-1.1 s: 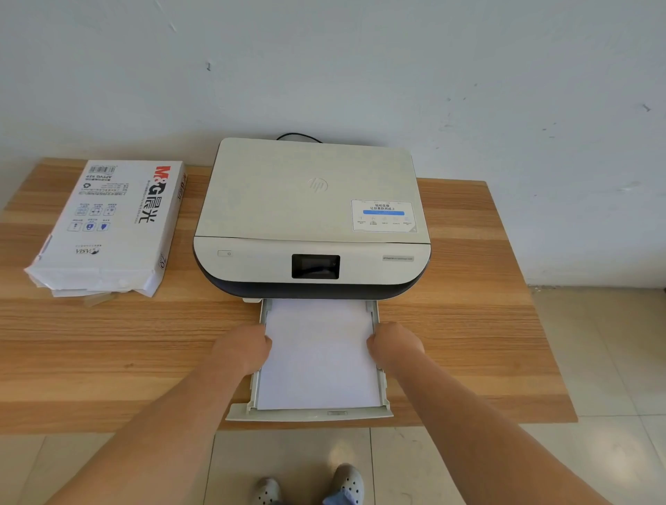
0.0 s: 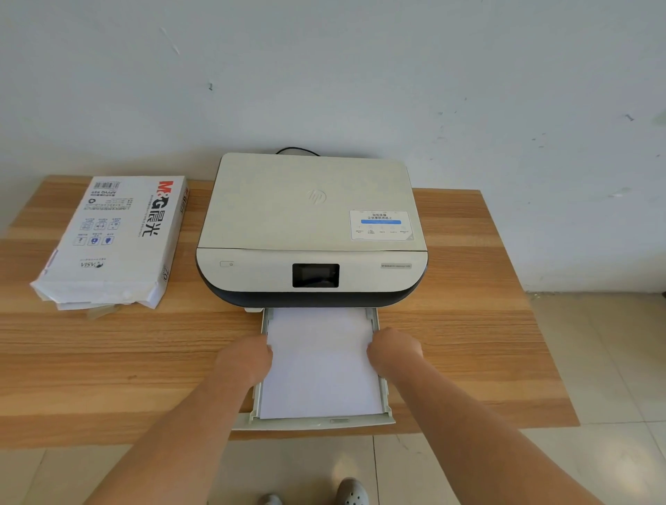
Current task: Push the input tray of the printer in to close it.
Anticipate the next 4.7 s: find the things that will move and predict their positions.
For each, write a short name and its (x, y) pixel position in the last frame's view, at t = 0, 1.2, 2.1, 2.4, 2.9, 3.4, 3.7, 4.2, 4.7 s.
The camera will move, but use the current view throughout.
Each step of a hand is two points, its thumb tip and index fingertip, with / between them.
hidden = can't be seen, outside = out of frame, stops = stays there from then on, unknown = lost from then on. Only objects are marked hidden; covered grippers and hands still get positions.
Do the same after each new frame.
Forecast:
printer input tray with white paper: (319, 369) (321, 367) (321, 364) (322, 360) (321, 352) (320, 348) (320, 345) (321, 340) (321, 334)
left hand: (269, 341)/(265, 341) (287, 436)/(274, 391) (290, 423)/(277, 358) (293, 412)/(282, 347) (292, 401)/(281, 340) (290, 387)/(282, 326) (290, 386)/(282, 325) (292, 376)/(282, 314) (294, 360)/(281, 300)
right hand: (391, 351)/(383, 345) (354, 433)/(367, 392) (355, 421)/(366, 362) (356, 414)/(367, 356) (355, 401)/(366, 347) (352, 393)/(363, 334) (352, 391)/(364, 331) (352, 376)/(365, 313) (352, 362)/(365, 303)

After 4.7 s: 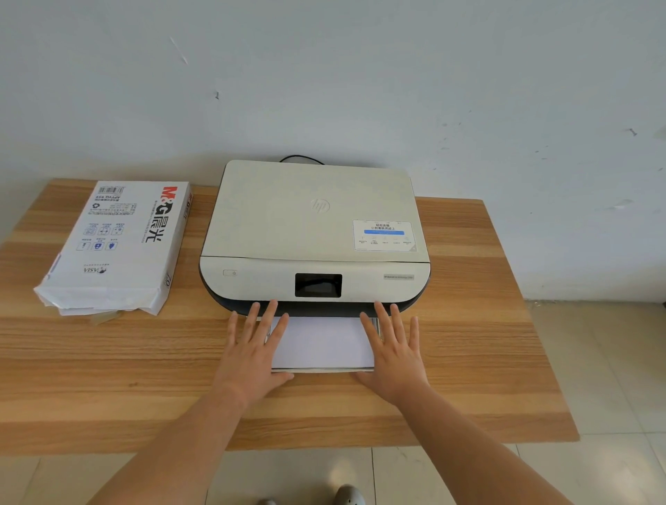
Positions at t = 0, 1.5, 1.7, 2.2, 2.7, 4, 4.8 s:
printer input tray with white paper: (323, 344) (322, 326) (323, 326) (322, 325) (323, 322) stops
left hand: (295, 370)/(283, 310) (295, 341)/(287, 275) (295, 338)/(288, 275) (290, 339)/(287, 277) (289, 332)/(286, 279) (284, 327)/(288, 275) (293, 327)/(288, 276)
right hand: (353, 373)/(367, 313) (355, 337)/(362, 277) (354, 339)/(362, 279) (356, 338)/(362, 279) (357, 332)/(361, 279) (358, 322)/(361, 278) (355, 336)/(362, 282)

